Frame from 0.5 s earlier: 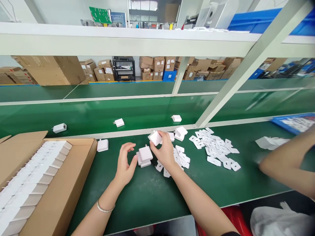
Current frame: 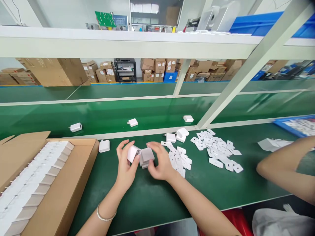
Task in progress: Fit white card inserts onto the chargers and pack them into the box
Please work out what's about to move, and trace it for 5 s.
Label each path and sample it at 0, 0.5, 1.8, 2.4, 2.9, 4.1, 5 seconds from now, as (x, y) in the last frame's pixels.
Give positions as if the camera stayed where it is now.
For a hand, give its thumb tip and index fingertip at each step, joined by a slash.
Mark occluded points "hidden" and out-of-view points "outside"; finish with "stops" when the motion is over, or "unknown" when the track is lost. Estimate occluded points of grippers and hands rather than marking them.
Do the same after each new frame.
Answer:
white charger: (133, 154) (131, 154) (137, 160) (141, 159) (141, 157) (146, 153) (145, 153)
white slotted card insert: (164, 143) (162, 145) (138, 162) (142, 166) (142, 164) hidden hidden
left hand: (138, 156)/(135, 144) (126, 150)/(137, 148) (138, 162)/(142, 155) (139, 169)/(144, 152) (140, 165)/(147, 154) (147, 161)/(146, 148) (143, 169)/(142, 158)
right hand: (147, 163)/(144, 148) (168, 147)/(161, 143) (142, 168)/(139, 152) (145, 165)/(142, 150) (143, 166)/(141, 153) (169, 126)/(162, 121) (140, 158)/(147, 147)

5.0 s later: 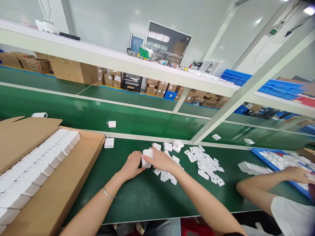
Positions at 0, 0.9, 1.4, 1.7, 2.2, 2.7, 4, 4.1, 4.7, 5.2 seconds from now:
white charger: (147, 159) (151, 189) (105, 172) (31, 198) (28, 200) hidden hidden hidden hidden hidden
white charger: (146, 165) (144, 187) (94, 177) (15, 212) hidden hidden hidden hidden hidden hidden
white charger: (148, 154) (159, 192) (116, 167) (46, 185) (38, 190) hidden hidden hidden hidden hidden
white charger: (157, 146) (157, 146) (157, 146) (157, 146) (157, 146) (157, 146) (130, 147) (128, 147) (127, 148) (134, 155)
white charger: (168, 146) (168, 146) (168, 146) (168, 146) (168, 146) (168, 146) (161, 146) (155, 145) (140, 147) (136, 145)
white charger: (179, 144) (179, 144) (179, 144) (179, 144) (179, 144) (179, 144) (166, 142) (160, 142) (147, 141) (147, 141)
white charger: hidden hidden hidden hidden hidden hidden (140, 128) (140, 128) (149, 130) (158, 132)
left hand: (143, 169)/(143, 159) (141, 201)/(149, 181) (98, 185)/(100, 165) (32, 206)/(27, 189) (40, 201)/(30, 181) (53, 195)/(54, 179) (134, 149)/(133, 142) (131, 149)/(130, 141) (126, 145)/(128, 142) (136, 156)/(137, 149)
right hand: (145, 157)/(150, 150) (154, 202)/(156, 178) (114, 176)/(109, 163) (53, 191)/(40, 181) (50, 195)/(42, 192) (145, 160)/(141, 156) (167, 149)/(166, 138) (161, 148)/(160, 138) (149, 135)/(147, 129) (160, 135)/(157, 129)

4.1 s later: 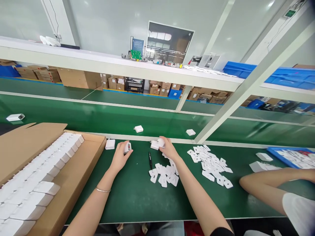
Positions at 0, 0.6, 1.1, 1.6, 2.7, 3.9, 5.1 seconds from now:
white charger: (127, 147) (127, 149) (134, 156) (127, 152) (141, 155) (145, 159) (141, 163)
white charger: (155, 145) (139, 148) (136, 146) (131, 146) stops
white charger: (161, 142) (147, 141) stops
white charger: (139, 129) (148, 130) (159, 132) (159, 142) stops
white slotted card insert: hidden hidden hidden hidden (141, 156) (145, 161) hidden
left hand: (130, 149)/(129, 142) (125, 146)/(128, 143) (135, 156)/(137, 150) (131, 148)/(126, 148) (140, 158)/(140, 154) (143, 157)/(147, 155) (133, 150)/(132, 145)
right hand: (161, 148)/(160, 138) (149, 135)/(147, 129) (161, 135)/(158, 129) (159, 145)/(156, 139) (141, 159)/(139, 151) (147, 156)/(143, 154) (169, 155)/(168, 156)

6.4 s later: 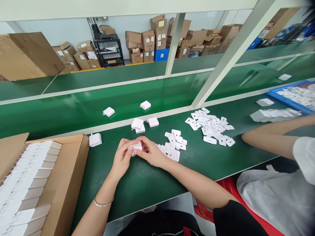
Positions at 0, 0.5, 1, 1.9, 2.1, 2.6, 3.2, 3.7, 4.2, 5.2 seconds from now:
white charger: (109, 112) (109, 112) (109, 112) (138, 102) (124, 130) (110, 151) (117, 153) (111, 154) (120, 150) (127, 148)
white slotted card insert: hidden hidden hidden hidden hidden (157, 148) (134, 149) (121, 151) (129, 152) hidden
left hand: (132, 146)/(138, 143) (134, 146)/(139, 142) (127, 147)/(133, 141) (128, 146)/(123, 133) (134, 151)/(121, 133) (122, 149)/(119, 142) (129, 152)/(128, 146) (116, 149)/(124, 145) (123, 152)/(132, 141) (134, 149)/(130, 141)
right hand: (134, 152)/(134, 144) (138, 144)/(136, 143) (135, 131)/(132, 129) (140, 109)/(142, 103) (127, 136)/(128, 127) (154, 149)/(160, 146) (136, 153)/(132, 145) (122, 157)/(118, 142) (129, 149)/(128, 142) (144, 133)/(140, 123)

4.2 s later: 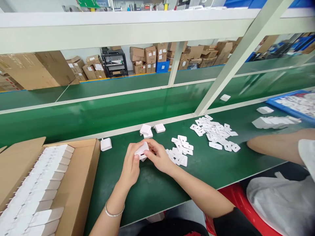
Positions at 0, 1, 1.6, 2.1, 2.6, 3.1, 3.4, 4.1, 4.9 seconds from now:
white charger: (146, 129) (146, 129) (148, 129) (136, 150) (132, 147) (136, 151) (138, 151) (137, 150) (144, 153)
white slotted card insert: hidden hidden hidden (185, 140) (182, 139) (173, 136) (148, 153) (137, 155) (147, 159)
left hand: (138, 154)/(145, 144) (145, 153)/(141, 145) (130, 146)/(127, 140) (134, 156)/(134, 140) (128, 151)/(135, 140) (129, 153)/(139, 144) (130, 153)/(141, 145) (133, 153)/(139, 145) (141, 158)/(147, 149)
right hand: (143, 152)/(140, 145) (154, 138)/(150, 128) (152, 134)/(147, 127) (133, 159)/(132, 141) (181, 139)/(183, 135) (172, 139)/(170, 132) (148, 155)/(151, 151) (142, 153)/(139, 142) (146, 156)/(142, 145)

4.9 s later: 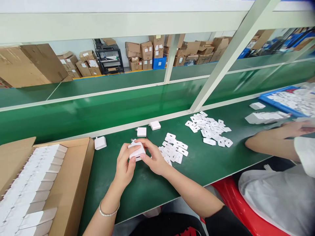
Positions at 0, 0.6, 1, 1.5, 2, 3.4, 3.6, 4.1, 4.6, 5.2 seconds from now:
white charger: hidden hidden (136, 154) (137, 161) (129, 174) hidden hidden hidden hidden hidden
white charger: hidden hidden (136, 151) (141, 161) (134, 174) hidden hidden hidden hidden hidden
white charger: (137, 151) (138, 145) (136, 143) (148, 160) (142, 171) hidden hidden hidden hidden hidden
white charger: (141, 132) (141, 132) (141, 132) (141, 132) (141, 132) (141, 132) (141, 132) (141, 132) (136, 142) (131, 151)
white charger: hidden hidden (136, 148) (144, 161) (138, 173) hidden hidden hidden hidden hidden
white slotted card insert: hidden hidden hidden hidden hidden hidden hidden (169, 137) (165, 133) (163, 132)
left hand: (134, 156)/(140, 147) (137, 150)/(137, 140) (141, 156)/(134, 140) (141, 169)/(137, 147) (127, 179)/(131, 166) (57, 182)/(69, 171) (60, 184)/(68, 173) (133, 145)/(133, 133) (138, 143)/(139, 137) (127, 149)/(135, 146)
right hand: (139, 154)/(136, 143) (139, 148)/(135, 136) (139, 147)/(134, 136) (150, 163)/(142, 148) (139, 183)/(136, 168) (87, 158)/(75, 151) (135, 132)/(129, 129) (167, 139)/(171, 134) (164, 135)/(166, 131) (161, 133)/(159, 128)

